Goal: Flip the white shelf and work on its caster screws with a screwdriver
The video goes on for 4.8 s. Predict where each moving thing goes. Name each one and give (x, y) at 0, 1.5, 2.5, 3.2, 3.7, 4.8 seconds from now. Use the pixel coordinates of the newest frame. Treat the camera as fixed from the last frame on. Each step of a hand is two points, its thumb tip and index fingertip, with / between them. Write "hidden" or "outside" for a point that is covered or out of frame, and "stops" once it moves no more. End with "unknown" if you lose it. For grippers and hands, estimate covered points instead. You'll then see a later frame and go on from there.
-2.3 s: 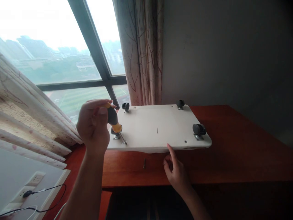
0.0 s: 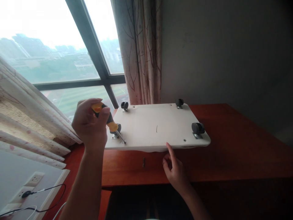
left hand: (111, 110)/(100, 101) (112, 110)/(102, 105) (88, 109)/(97, 106) (99, 108)/(105, 101) (113, 111)/(108, 102) (103, 110)/(99, 102)

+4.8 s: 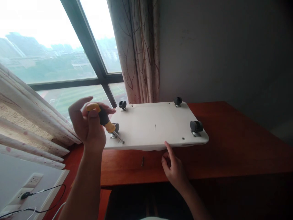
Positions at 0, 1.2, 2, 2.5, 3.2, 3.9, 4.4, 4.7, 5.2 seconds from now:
yellow and black screwdriver: (107, 123) (106, 122) (107, 123) (109, 123) (108, 122) (108, 123) (108, 123) (106, 126) (101, 125)
small metal screw: (142, 161) (142, 161) (142, 161) (142, 161) (142, 161) (142, 161) (139, 148) (137, 140) (134, 125)
left hand: (98, 109)/(95, 102) (106, 111)/(97, 101) (107, 112)/(98, 104) (114, 115)/(104, 103) (112, 115)/(100, 101) (107, 117)/(99, 101) (110, 117)/(103, 103) (110, 119)/(102, 105) (104, 117)/(96, 103)
right hand: (165, 159)/(165, 142) (165, 160)/(166, 142) (162, 157)/(164, 140) (164, 159)/(165, 142) (165, 159)/(166, 142) (164, 161)/(164, 145) (147, 171)/(141, 167) (146, 164)/(144, 168) (137, 123)/(137, 124)

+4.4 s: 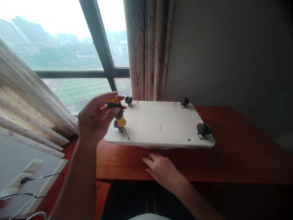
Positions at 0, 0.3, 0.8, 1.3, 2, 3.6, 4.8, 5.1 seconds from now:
yellow and black screwdriver: (119, 116) (118, 119) (113, 118) (110, 99) (121, 87) (130, 83) stops
small metal screw: (145, 145) (144, 136) (142, 121) (138, 103) (135, 102) (139, 101) stops
left hand: (122, 110)/(117, 95) (122, 113)/(116, 98) (116, 109)/(109, 95) (109, 87)/(103, 76) (120, 78)/(114, 69) (131, 73)/(126, 66) (132, 73)/(129, 65) (131, 73)/(130, 66)
right hand: (149, 168)/(144, 164) (149, 162)/(147, 165) (145, 119)/(144, 120) (138, 101)/(138, 101) (148, 127)/(144, 123) (168, 155)/(169, 140) stops

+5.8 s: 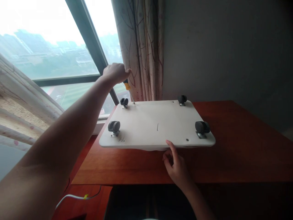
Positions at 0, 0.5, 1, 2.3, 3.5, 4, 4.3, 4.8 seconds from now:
left hand: (130, 72)/(124, 73) (128, 76)/(125, 77) (128, 80)/(122, 79) (134, 80)/(130, 78) (132, 84)/(133, 76) (135, 84)/(134, 73) (133, 82)/(132, 78) (130, 83)/(129, 79)

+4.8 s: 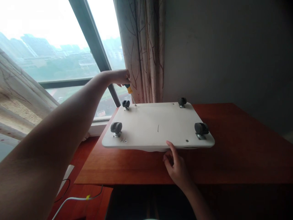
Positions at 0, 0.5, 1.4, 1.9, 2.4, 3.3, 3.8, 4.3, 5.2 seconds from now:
left hand: (132, 85)/(131, 81) (133, 86)/(133, 82) (131, 85)/(130, 81) (133, 84)/(136, 78) (135, 86)/(137, 79) (130, 85)/(128, 82) (133, 85)/(134, 81) (131, 85)/(130, 78) (132, 82)/(123, 85)

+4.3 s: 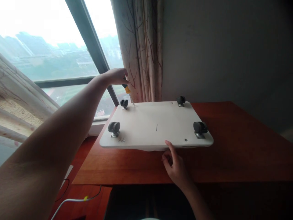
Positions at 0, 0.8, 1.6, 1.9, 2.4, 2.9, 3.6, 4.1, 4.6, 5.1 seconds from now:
yellow and black screwdriver: (126, 88) (124, 88) (127, 88) (127, 88) (132, 89) (133, 88) (169, 159) (219, 152) (219, 165) (214, 158)
left hand: (130, 85)/(128, 77) (130, 82)/(121, 84) (132, 85)/(132, 80) (134, 83)/(127, 80) (137, 82)/(138, 79) (135, 81)/(133, 80) (168, 176)/(167, 171) (138, 165)/(143, 162) (117, 161)/(124, 156) (101, 151)/(106, 148)
right hand: (165, 157)/(165, 141) (165, 158)/(165, 141) (165, 158)/(165, 141) (165, 158)/(165, 141) (165, 158)/(165, 141) (165, 158)/(166, 141) (174, 160)/(168, 152) (215, 148)/(217, 146) (208, 145)/(211, 147) (212, 137)/(211, 137)

